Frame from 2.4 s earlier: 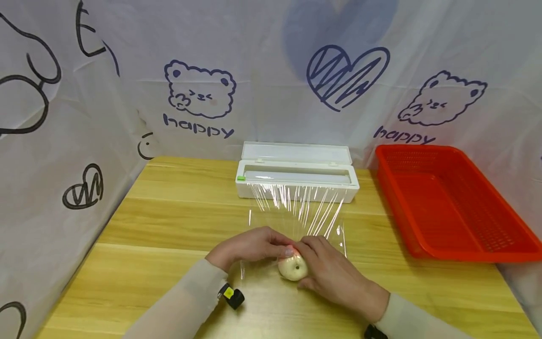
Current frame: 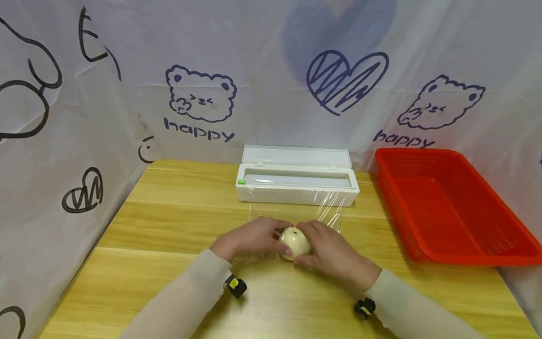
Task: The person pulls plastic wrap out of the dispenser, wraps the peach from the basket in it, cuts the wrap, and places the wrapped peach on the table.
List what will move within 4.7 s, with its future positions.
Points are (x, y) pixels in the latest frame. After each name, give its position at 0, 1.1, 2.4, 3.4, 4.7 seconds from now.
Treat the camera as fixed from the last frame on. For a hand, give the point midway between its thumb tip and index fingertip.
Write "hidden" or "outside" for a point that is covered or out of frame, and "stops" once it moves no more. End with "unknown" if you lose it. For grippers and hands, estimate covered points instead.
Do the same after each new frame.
pink and cream peach: (295, 243) (295, 234) (295, 214) (294, 208) (290, 208)
clear plastic wrap sheet: (296, 214) (295, 219) (296, 205) (295, 201) (280, 206)
left hand: (292, 238) (264, 207) (292, 212) (288, 208) (241, 196)
right hand: (292, 240) (294, 230) (294, 216) (294, 206) (292, 207)

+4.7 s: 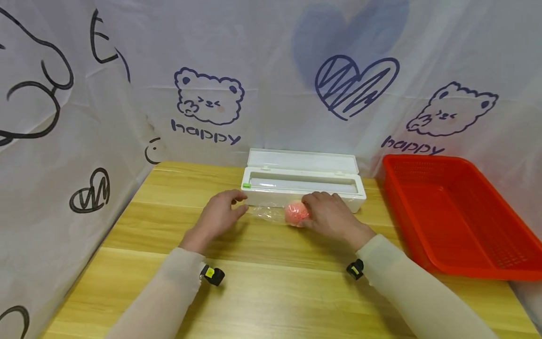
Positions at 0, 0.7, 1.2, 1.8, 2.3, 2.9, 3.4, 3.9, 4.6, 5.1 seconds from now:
clear plastic wrap sheet: (285, 211) (286, 213) (286, 213) (286, 214) (286, 214) (286, 212) (275, 212) stops
left hand: (246, 200) (246, 190) (248, 188) stops
right hand: (297, 212) (297, 214) (296, 216) (295, 218) (294, 219) (289, 211) (265, 188) (247, 184) (250, 186) (260, 186)

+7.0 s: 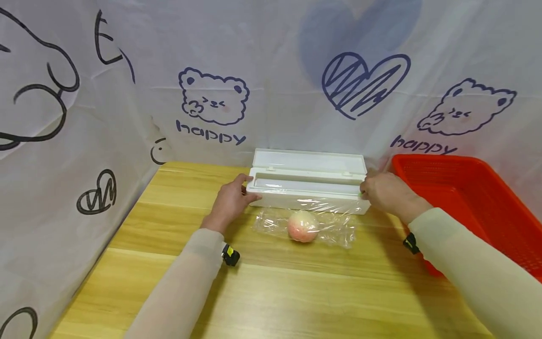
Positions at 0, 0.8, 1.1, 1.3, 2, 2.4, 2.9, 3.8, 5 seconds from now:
pink and cream peach: (302, 226) (302, 226) (300, 231) (300, 228) (304, 230) (306, 248) (309, 244) (306, 239) (295, 234)
clear plastic wrap sheet: (303, 222) (303, 222) (287, 223) (287, 224) (290, 229) (303, 247) (310, 241) (321, 239) (312, 227)
left hand: (255, 186) (255, 186) (255, 185) (255, 185) (254, 190) (279, 208) (301, 233) (300, 234) (288, 231)
right hand: (357, 196) (355, 188) (302, 219) (296, 232) (299, 227) (298, 243) (306, 233) (333, 206) (346, 209)

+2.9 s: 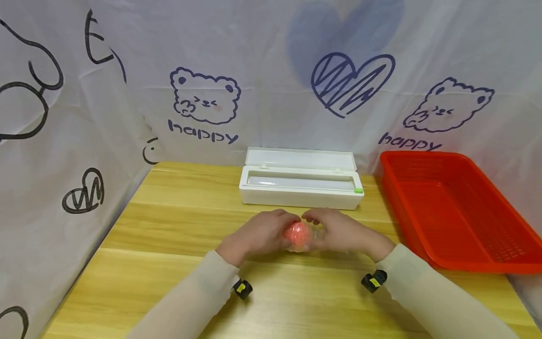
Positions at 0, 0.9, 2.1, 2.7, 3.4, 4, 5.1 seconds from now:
pink and cream peach: (298, 235) (294, 231) (284, 229) (282, 225) (282, 226) (285, 227) (288, 228)
clear plastic wrap sheet: (302, 236) (313, 234) (304, 223) (299, 217) (303, 220) stops
left hand: (294, 229) (292, 230) (281, 227) (277, 224) (279, 226) (281, 228) (286, 223)
right hand: (298, 228) (324, 202) (337, 204) (330, 210) (331, 195) (331, 185) (328, 183)

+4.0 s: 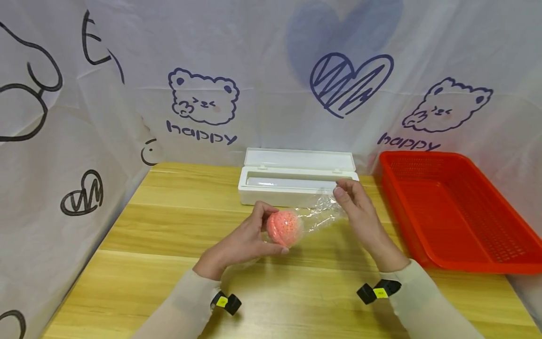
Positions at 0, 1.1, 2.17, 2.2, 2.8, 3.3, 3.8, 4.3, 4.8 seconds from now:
pink and cream peach: (285, 228) (287, 228) (302, 237) (302, 237) (289, 220) (293, 222) (298, 226) (297, 224) (297, 222)
clear plastic wrap sheet: (305, 221) (306, 221) (307, 236) (307, 236) (295, 220) (294, 222) stops
left hand: (281, 229) (285, 224) (298, 228) (298, 229) (288, 218) (293, 222) (299, 220) (300, 219) (296, 216)
right hand: (330, 186) (327, 184) (288, 212) (289, 212) (302, 196) (296, 198) stops

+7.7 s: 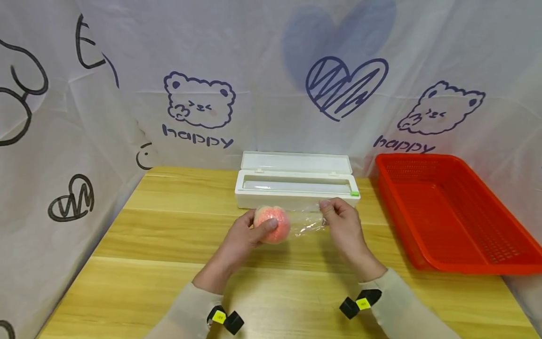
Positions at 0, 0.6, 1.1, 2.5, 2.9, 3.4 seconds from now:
pink and cream peach: (272, 224) (278, 227) (286, 231) (305, 257) (298, 238) (297, 233)
clear plastic wrap sheet: (296, 222) (300, 224) (302, 228) (305, 257) (298, 238) (297, 233)
left hand: (272, 215) (277, 220) (281, 226) (300, 245) (295, 233) (296, 230)
right hand: (317, 204) (317, 202) (311, 205) (286, 227) (298, 207) (295, 208)

